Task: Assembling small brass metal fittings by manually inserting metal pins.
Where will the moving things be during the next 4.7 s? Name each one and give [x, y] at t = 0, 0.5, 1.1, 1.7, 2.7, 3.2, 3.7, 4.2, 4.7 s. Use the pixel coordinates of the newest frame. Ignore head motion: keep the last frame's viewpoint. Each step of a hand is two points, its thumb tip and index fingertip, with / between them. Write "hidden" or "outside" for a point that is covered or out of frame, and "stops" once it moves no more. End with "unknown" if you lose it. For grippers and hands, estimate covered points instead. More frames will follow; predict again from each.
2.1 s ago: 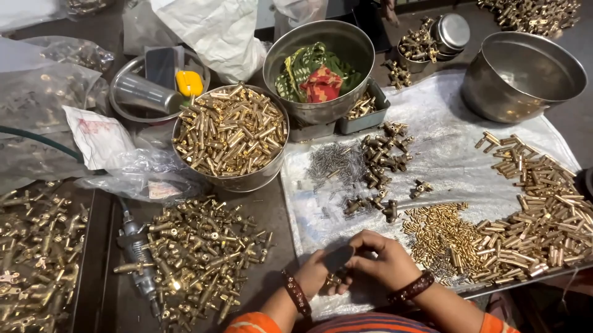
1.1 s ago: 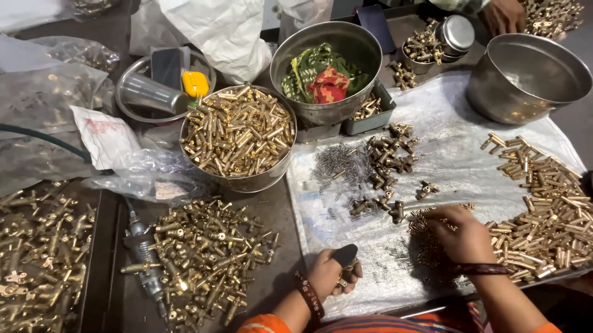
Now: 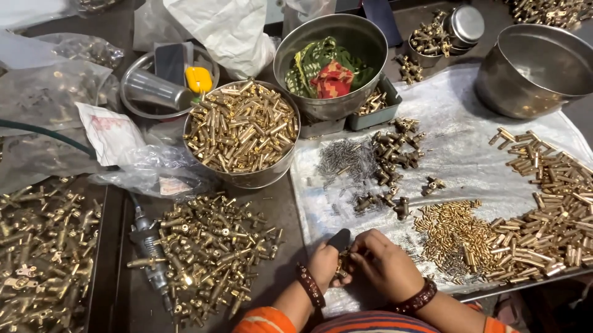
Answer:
brass fitting: [344, 264] [344, 265] [349, 271] [282, 226] hidden hidden hidden hidden hidden
brass fitting: hidden hidden hidden hidden [356, 257] [357, 256] [379, 249] [369, 253] [363, 249]
left hand: [344, 231]/[352, 250] [347, 234]/[354, 252] [362, 253]/[365, 249] [288, 237]/[288, 220] [368, 267]/[373, 260] [360, 272]/[371, 259] [377, 261]/[388, 247] [379, 265]/[383, 260] [372, 261]/[379, 256]
right hand: [354, 258]/[357, 250] [355, 259]/[360, 252] [380, 241]/[375, 223] [399, 253]/[403, 242] [419, 224]/[416, 206] [521, 221]/[522, 215] [504, 229]/[510, 223] [388, 247]/[382, 240] [394, 260]/[385, 241]

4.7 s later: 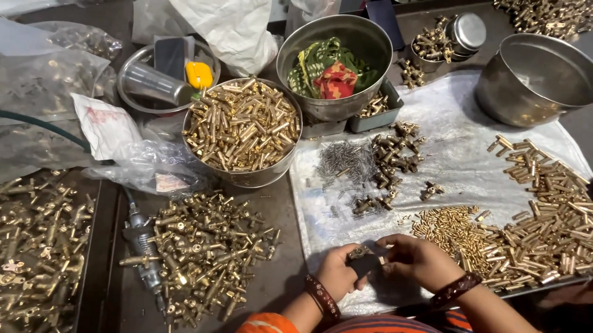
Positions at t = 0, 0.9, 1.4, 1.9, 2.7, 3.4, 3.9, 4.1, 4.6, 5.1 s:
brass fitting: [359, 253] [364, 271] [364, 277] [359, 264] [354, 262] [358, 265] hidden hidden hidden hidden
left hand: [368, 264]/[374, 260] [368, 257]/[372, 269] [369, 258]/[375, 269] [358, 237]/[363, 258] [350, 237]/[361, 251] [354, 240]/[362, 256] [365, 253]/[371, 250] [367, 260]/[370, 254] [365, 272]/[373, 263] [367, 275]/[372, 270]
right hand: [390, 264]/[381, 244] [395, 240]/[389, 231] [413, 223]/[415, 216] [370, 262]/[367, 252] [368, 251]/[368, 243] [368, 262]/[370, 255] [376, 209]/[378, 203] [381, 225]/[377, 212] [372, 234]/[370, 227] [372, 262]/[372, 255]

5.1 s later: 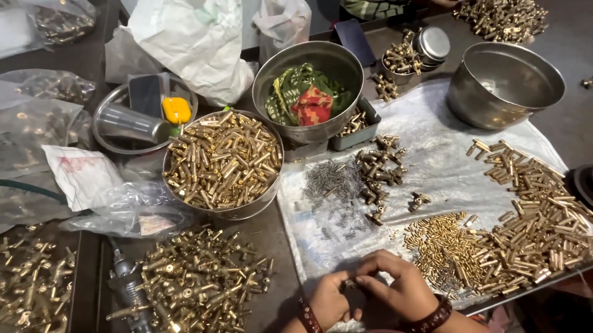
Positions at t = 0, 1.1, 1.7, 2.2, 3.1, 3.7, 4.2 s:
brass fitting: [349, 284] [355, 283] [356, 281] [354, 285] [345, 293] [324, 286] [324, 316]
left hand: [360, 295]/[364, 289] [355, 300]/[368, 289] [354, 302]/[361, 296] [354, 299]/[364, 289] [349, 272]/[359, 288] [317, 254]/[334, 278] [312, 275]/[333, 299]
right hand: [363, 282]/[362, 275] [371, 271]/[368, 270] [372, 277]/[367, 266] [367, 281]/[363, 267] [394, 235]/[393, 227] [371, 266]/[366, 251] [340, 311]/[338, 302]

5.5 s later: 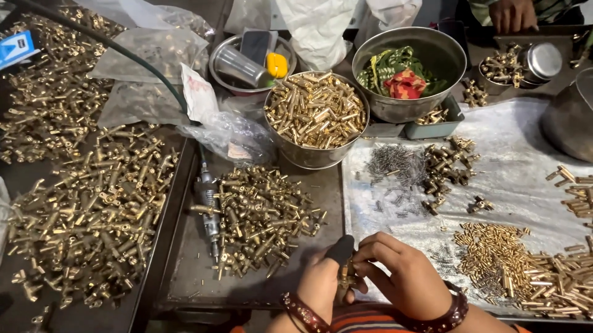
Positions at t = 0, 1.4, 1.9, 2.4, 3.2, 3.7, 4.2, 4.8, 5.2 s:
brass fitting: [347, 275] [374, 255] [368, 247] [405, 256] [394, 250] [396, 252] [393, 256] [390, 251] [382, 260]
left hand: [345, 241]/[358, 252] [387, 226]/[397, 240] [366, 259]/[375, 257] [399, 270]/[410, 265] [398, 265]/[402, 252] [405, 261]/[410, 261] [396, 270]/[405, 266] [399, 262]/[398, 266] [394, 241]/[398, 257]
right hand: [361, 267]/[361, 260] [424, 228]/[423, 213] [396, 243]/[390, 230] [423, 252]/[420, 244] [423, 253]/[419, 244] [506, 281]/[511, 270] [426, 251]/[421, 244] [405, 253]/[403, 245] [449, 231]/[447, 224]

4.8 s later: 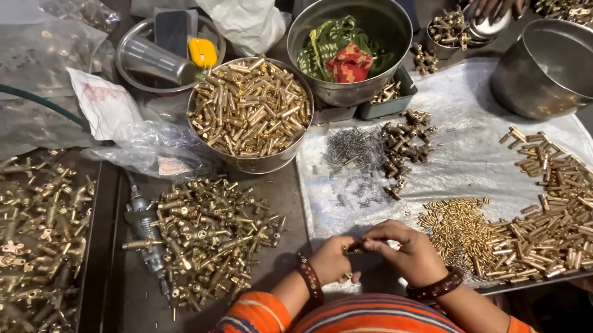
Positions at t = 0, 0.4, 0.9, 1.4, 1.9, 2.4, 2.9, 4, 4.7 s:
brass fitting: [356, 247] [348, 260] [347, 251] [343, 256] hidden hidden hidden hidden hidden
bunch of dark brass fittings: [407, 146] [407, 146] [407, 146] [407, 146] [407, 146] [407, 146] [403, 145] [422, 179] [422, 181]
left hand: [366, 257]/[365, 260] [358, 238]/[365, 252] [351, 226]/[359, 245] [344, 229]/[354, 241] [329, 235]/[332, 235] [245, 226]/[230, 191] [247, 222]/[235, 181] [349, 266]/[354, 252] [353, 259]/[355, 249]
right hand: [370, 248]/[367, 239] [411, 215]/[408, 206] [371, 237]/[367, 228] [360, 248]/[355, 240] [361, 258]/[365, 252] [369, 245]/[368, 238] [394, 133]/[406, 112] [401, 212]/[401, 202] [370, 279]/[369, 266]

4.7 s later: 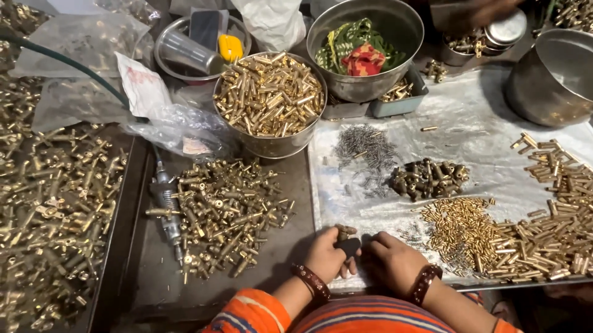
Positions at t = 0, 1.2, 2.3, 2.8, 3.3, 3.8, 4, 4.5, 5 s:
brass fitting: [345, 232] [368, 253] [369, 258] [388, 253] [388, 234] [376, 235] [374, 231] [379, 231] [380, 234]
left hand: [353, 243]/[356, 235] [367, 268]/[374, 257] [366, 271]/[373, 256] [383, 264]/[396, 250] [379, 243]/[393, 231] [370, 249]/[392, 242] [368, 248]/[389, 239] [370, 248]/[385, 240] [369, 249]/[379, 243]
right hand: [368, 263]/[368, 251] [384, 258]/[384, 250] [386, 262]/[384, 255] [403, 254]/[402, 245] [415, 236]/[414, 226] [539, 209]/[542, 201] [531, 205]/[541, 199] [399, 224]/[395, 220] [396, 229]/[392, 223]

